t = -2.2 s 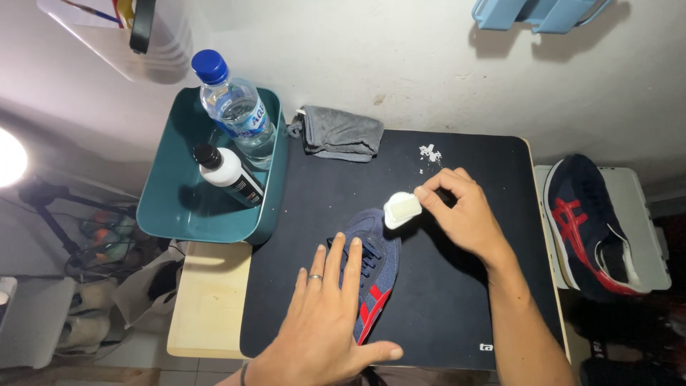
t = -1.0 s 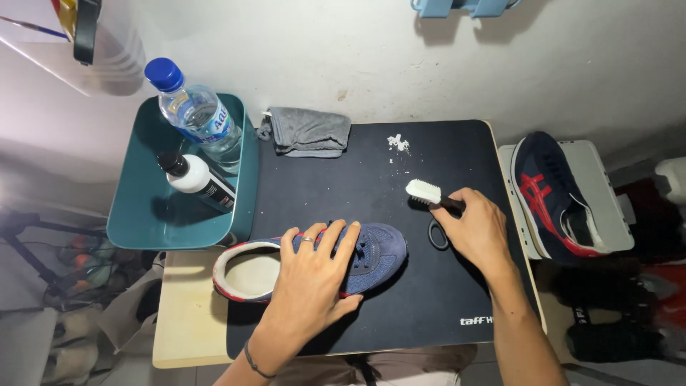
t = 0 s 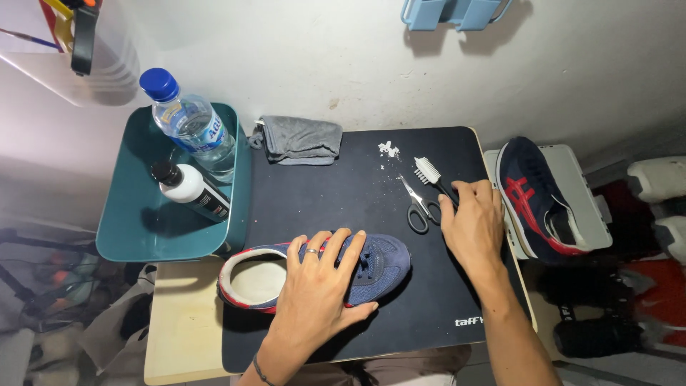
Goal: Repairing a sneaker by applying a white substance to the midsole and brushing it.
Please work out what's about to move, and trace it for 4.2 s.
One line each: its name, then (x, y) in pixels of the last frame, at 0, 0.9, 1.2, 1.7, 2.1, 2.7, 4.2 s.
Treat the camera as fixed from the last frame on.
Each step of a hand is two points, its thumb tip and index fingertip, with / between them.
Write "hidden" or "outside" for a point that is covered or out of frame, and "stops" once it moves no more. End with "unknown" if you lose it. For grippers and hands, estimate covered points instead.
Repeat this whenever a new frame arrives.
white-headed brush with black handle: (430, 174) (425, 170) (425, 170) (425, 170) (425, 170) (425, 170) (398, 249)
small black-handled scissors: (419, 204) (415, 220) (407, 212) (389, 204) (391, 206) (441, 137) (416, 144)
left hand: (374, 306)/(360, 236) (372, 305)/(356, 233) (374, 249)/(353, 208) (370, 196)/(368, 193) (351, 179)/(364, 189) (362, 227)/(346, 245) (374, 309)/(360, 232)
right hand: (442, 197)/(455, 185) (418, 235)/(433, 228) (411, 227)/(422, 215) (392, 224)/(412, 195) (395, 229)/(414, 200) (447, 149)/(451, 135) (422, 259)/(415, 249)

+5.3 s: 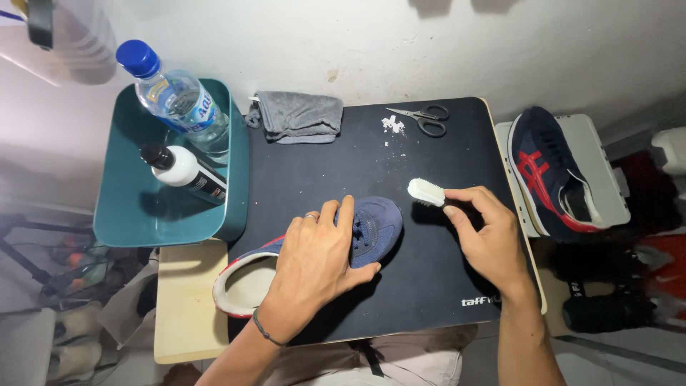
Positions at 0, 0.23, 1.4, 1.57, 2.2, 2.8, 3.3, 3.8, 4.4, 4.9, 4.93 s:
navy sneaker with red stripes: (309, 255) (302, 258) (317, 276) (317, 273) (318, 265) stops
white-headed brush with black handle: (429, 194) (403, 186) (348, 173) (344, 169) (345, 177) (358, 161) (355, 170) (346, 190) (359, 163) (381, 144) (382, 142)
left hand: (374, 269)/(347, 201) (369, 257)/(332, 196) (338, 249)/(292, 195) (319, 220)/(294, 193) (333, 228)/(325, 182) (329, 223)/(324, 183) (328, 226)/(323, 183) (326, 225)/(323, 183) (326, 227)/(325, 184) (338, 213)/(322, 179) (340, 213)/(324, 181)
right hand: (447, 205)/(443, 194) (424, 197)/(421, 184) (372, 179)/(364, 163) (371, 168)/(363, 154) (369, 178)/(363, 171) (385, 165)/(380, 156) (379, 170)/(374, 164) (369, 187)/(364, 183) (385, 165)/(380, 157) (403, 151)/(398, 141) (403, 151)/(397, 142)

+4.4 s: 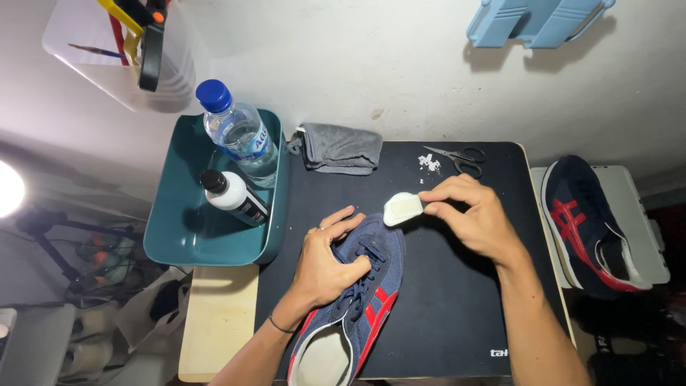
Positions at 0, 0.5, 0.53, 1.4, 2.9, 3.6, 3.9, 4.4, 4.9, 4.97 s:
navy sneaker with red stripes: (354, 300) (354, 304) (353, 303) (373, 306) (365, 301) stops
white-headed brush with black handle: (405, 207) (425, 187) (425, 185) (404, 210) (403, 236) (397, 245) (398, 244) (419, 208) (410, 224) (416, 200)
left hand: (362, 262)/(362, 218) (377, 252)/(360, 213) (379, 252)/(362, 216) (379, 247)/(385, 222) (364, 221)/(377, 235) stops
right hand: (425, 207)/(421, 199) (443, 194)/(438, 182) (442, 194)/(437, 183) (422, 212)/(412, 200) (416, 232)/(417, 223) (410, 239)/(410, 230) (413, 237)/(413, 226) (435, 210)/(439, 199) (425, 222)/(427, 213) (433, 213)/(436, 203)

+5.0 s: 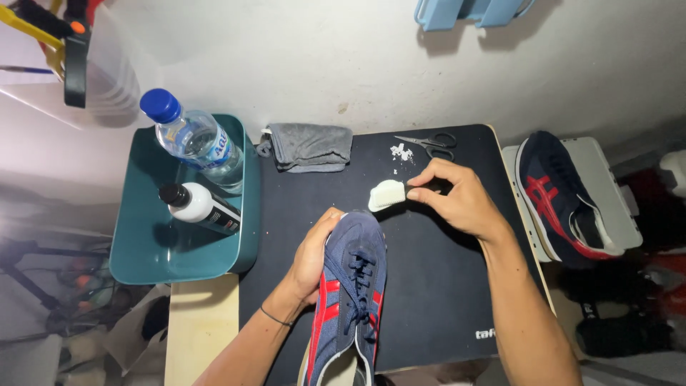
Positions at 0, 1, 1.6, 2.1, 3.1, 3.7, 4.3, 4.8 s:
white-headed brush with black handle: (389, 194) (388, 212) (383, 201) (376, 201) (391, 211) (387, 211) (388, 200) (379, 242)
right hand: (406, 205)/(408, 195) (403, 209)/(404, 200) (397, 202)/(397, 191) (398, 200)/(394, 192) (406, 207)/(405, 197) (401, 207)/(401, 196) (404, 199)/(404, 184) (387, 235)/(388, 223)

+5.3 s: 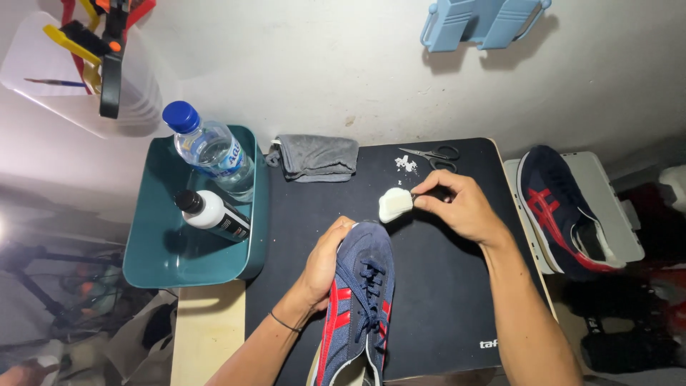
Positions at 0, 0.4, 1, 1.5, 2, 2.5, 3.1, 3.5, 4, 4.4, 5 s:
white-headed brush with black handle: (398, 203) (408, 190) (385, 255) (401, 196) (381, 240) (397, 173) (380, 179) (384, 175) (390, 182) (366, 198) (374, 191)
right hand: (414, 204)/(415, 191) (422, 194)/(423, 182) (396, 244)/(397, 237) (418, 199)/(419, 187) (396, 233)/(396, 224) (410, 193)/(402, 204) (372, 231)/(380, 222) (373, 244)/(386, 216) (383, 212)/(389, 209) (360, 261)/(372, 225) (362, 250)/(379, 220)

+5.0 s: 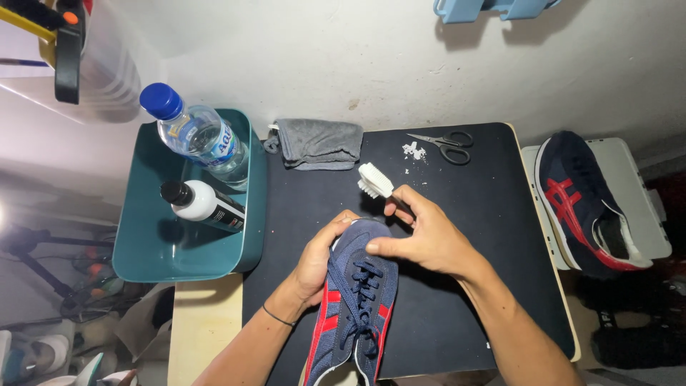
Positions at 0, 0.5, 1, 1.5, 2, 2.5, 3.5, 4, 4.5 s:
navy sneaker with red stripes: (356, 305) (355, 306) (353, 306) (355, 306) (356, 307) (356, 309) (360, 307) (358, 306) (365, 293)
white-headed brush with black handle: (376, 182) (392, 231) (396, 191) (382, 239) (391, 220) (395, 204) (403, 176) (410, 152) (405, 165)
left hand: (351, 219)/(364, 231) (349, 220)/(362, 233) (354, 216)/(367, 234) (348, 223)/(357, 238) (349, 224)/(359, 239) (350, 221)/(361, 239) (350, 224)/(362, 240) (350, 222)/(371, 225) (361, 199)/(378, 202)
right hand: (362, 247)/(381, 214) (408, 226)/(397, 229) (420, 194)/(413, 182) (397, 230)/(385, 222) (410, 214)/(398, 206) (419, 201)/(412, 191) (428, 180)/(423, 173) (433, 166)/(424, 175) (422, 182)/(415, 187)

